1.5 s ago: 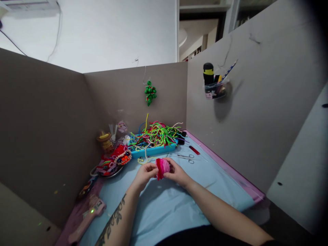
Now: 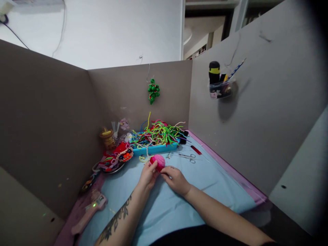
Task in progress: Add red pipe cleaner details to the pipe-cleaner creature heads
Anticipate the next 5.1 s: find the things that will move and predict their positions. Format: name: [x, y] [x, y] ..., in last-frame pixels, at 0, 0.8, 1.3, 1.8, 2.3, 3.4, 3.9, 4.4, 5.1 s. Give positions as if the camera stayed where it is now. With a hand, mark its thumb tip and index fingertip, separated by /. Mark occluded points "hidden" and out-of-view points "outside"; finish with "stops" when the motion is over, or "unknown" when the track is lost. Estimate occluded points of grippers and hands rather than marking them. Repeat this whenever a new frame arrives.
pink and red coiled pipe-cleaner head: [158, 163] [157, 160] [160, 163] [160, 169] [159, 171] [161, 174] stops
red pipe cleaner: hidden hidden hidden hidden hidden hidden [153, 113] [155, 157] [160, 166]
yellow pipe cleaner: [149, 120] [149, 120] [149, 120] [149, 120] [149, 120] [149, 120] [143, 105] [146, 128] [146, 128]
left hand: [158, 160]/[158, 159] [151, 158]/[153, 155] [154, 159]/[158, 157] [155, 165]/[152, 168] [162, 174]/[161, 162] [166, 179]/[165, 167] [168, 182]/[165, 164] [150, 157]/[148, 148] [153, 162]/[156, 160]
right hand: [163, 175]/[158, 175] [166, 167]/[167, 166] [168, 163]/[169, 160] [164, 166]/[163, 163] [174, 145]/[172, 147] [149, 126]/[151, 125] [154, 111]/[154, 110] [162, 152]/[160, 154] [165, 164]/[163, 167]

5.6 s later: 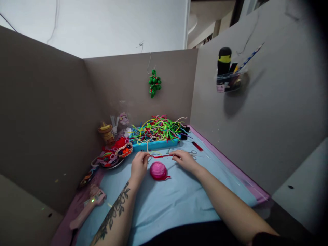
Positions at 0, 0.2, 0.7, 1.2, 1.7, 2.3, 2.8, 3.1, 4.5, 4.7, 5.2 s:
pink and red coiled pipe-cleaner head: [158, 171] [158, 171] [158, 171] [158, 171] [158, 171] [158, 171] [158, 171] [158, 171] [154, 165] [161, 168] [162, 169]
red pipe cleaner: [161, 156] [162, 154] [164, 150] [162, 150] [165, 151] [167, 152] [167, 151] [165, 151] [167, 155] [167, 158] [177, 163]
left hand: [148, 156]/[150, 157] [147, 155]/[148, 156] [146, 155]/[147, 157] [148, 155]/[149, 158] [150, 157]/[152, 158] [150, 157]/[152, 159] [146, 156]/[147, 160] [148, 156]/[148, 161] [155, 158]/[157, 159] [159, 161]/[159, 157] [161, 162]/[161, 162]
right hand: [173, 157]/[169, 156] [174, 155]/[170, 155] [182, 145]/[181, 146] [175, 152]/[175, 145] [178, 150]/[177, 150] [183, 147]/[183, 149] [187, 142]/[190, 146] [187, 145]/[188, 141] [171, 156]/[167, 156] [169, 159]/[165, 159] [167, 162]/[163, 162]

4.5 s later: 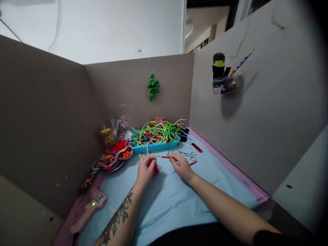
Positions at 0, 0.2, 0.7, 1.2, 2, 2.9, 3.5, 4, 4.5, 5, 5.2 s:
pink and red coiled pipe-cleaner head: [154, 167] [161, 170] [162, 171] [162, 173] [162, 172] [162, 169] [160, 169] [161, 168] [161, 168] [162, 171] [163, 172]
red pipe cleaner: [167, 157] [166, 160] [176, 165] [184, 164] [185, 162] [185, 162] [193, 153] [197, 155] [204, 150] [187, 167] [187, 169]
left hand: [155, 160]/[157, 161] [159, 163]/[159, 159] [160, 164]/[161, 164] [162, 166]/[161, 167] [163, 166]/[163, 166] [161, 166]/[163, 165] [155, 162]/[156, 162] [156, 163]/[157, 163] [157, 163]/[158, 163] [160, 163]/[160, 162] [160, 164]/[159, 160]
right hand: [171, 158]/[167, 158] [168, 161]/[164, 161] [167, 164]/[162, 164] [166, 165]/[161, 164] [166, 164]/[165, 169] [164, 165]/[164, 166] [200, 144]/[201, 145] [194, 150]/[192, 149] [184, 147]/[183, 148] [164, 159]/[162, 162] [163, 161]/[162, 164]

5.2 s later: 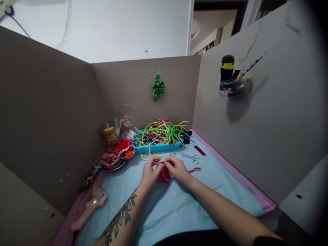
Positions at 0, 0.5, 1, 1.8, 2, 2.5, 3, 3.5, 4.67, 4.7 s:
pink and red coiled pipe-cleaner head: [165, 174] [165, 174] [165, 175] [165, 178] stops
left hand: [163, 164]/[161, 161] [163, 166]/[162, 161] [164, 167]/[165, 166] [163, 166]/[164, 168] stops
right hand: [165, 162]/[164, 165] [165, 163]/[165, 161] [167, 165]/[165, 163] [167, 170]/[160, 166] [167, 170]/[161, 167] [168, 168]/[165, 168] [168, 167]/[166, 171] [167, 168]/[162, 168] [169, 168]/[166, 172] [169, 168]/[166, 172]

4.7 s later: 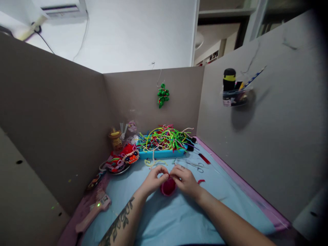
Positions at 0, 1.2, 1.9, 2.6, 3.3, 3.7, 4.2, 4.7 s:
pink and red coiled pipe-cleaner head: [168, 186] [168, 185] [170, 189] [167, 186] [163, 187] [169, 179] [169, 184] [167, 164]
red pipe cleaner: [199, 182] [206, 187] [202, 184] [202, 179] [201, 174] [199, 191] [196, 214] [184, 199]
left hand: [170, 174]/[168, 175] [169, 174]/[168, 174] [168, 178]/[168, 179] [167, 176]/[169, 175] [172, 183]/[166, 175] [168, 176]/[169, 179] [167, 177]/[170, 179] [162, 167]/[164, 172]
right hand: [173, 175]/[170, 178] [173, 175]/[169, 176] [174, 177]/[174, 182] [174, 176]/[171, 179] [172, 181]/[169, 183] [175, 177]/[175, 182] [172, 180]/[175, 183] [172, 159]/[173, 162]

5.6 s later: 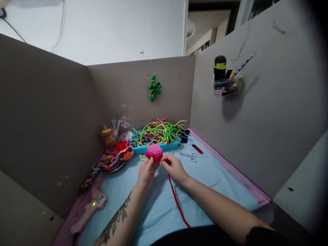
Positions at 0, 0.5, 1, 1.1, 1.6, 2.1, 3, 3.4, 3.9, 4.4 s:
pink and red coiled pipe-cleaner head: [154, 152] [157, 154] [160, 156] stops
left hand: [154, 157]/[156, 156] [156, 158]/[158, 157] [157, 159]/[158, 160] [159, 159]/[159, 161] [162, 162]/[159, 157] [162, 162]/[160, 157] [162, 162]/[160, 161] [161, 162]/[159, 163] [158, 159]/[158, 160] [157, 162]/[157, 156]
right hand: [162, 161]/[161, 163] [163, 161]/[164, 159] [166, 157]/[166, 149] [165, 159]/[164, 148] [163, 161]/[163, 148] [163, 160]/[163, 148] [164, 159]/[165, 148] [163, 161]/[164, 149] [163, 161]/[164, 148] [171, 160]/[167, 146]

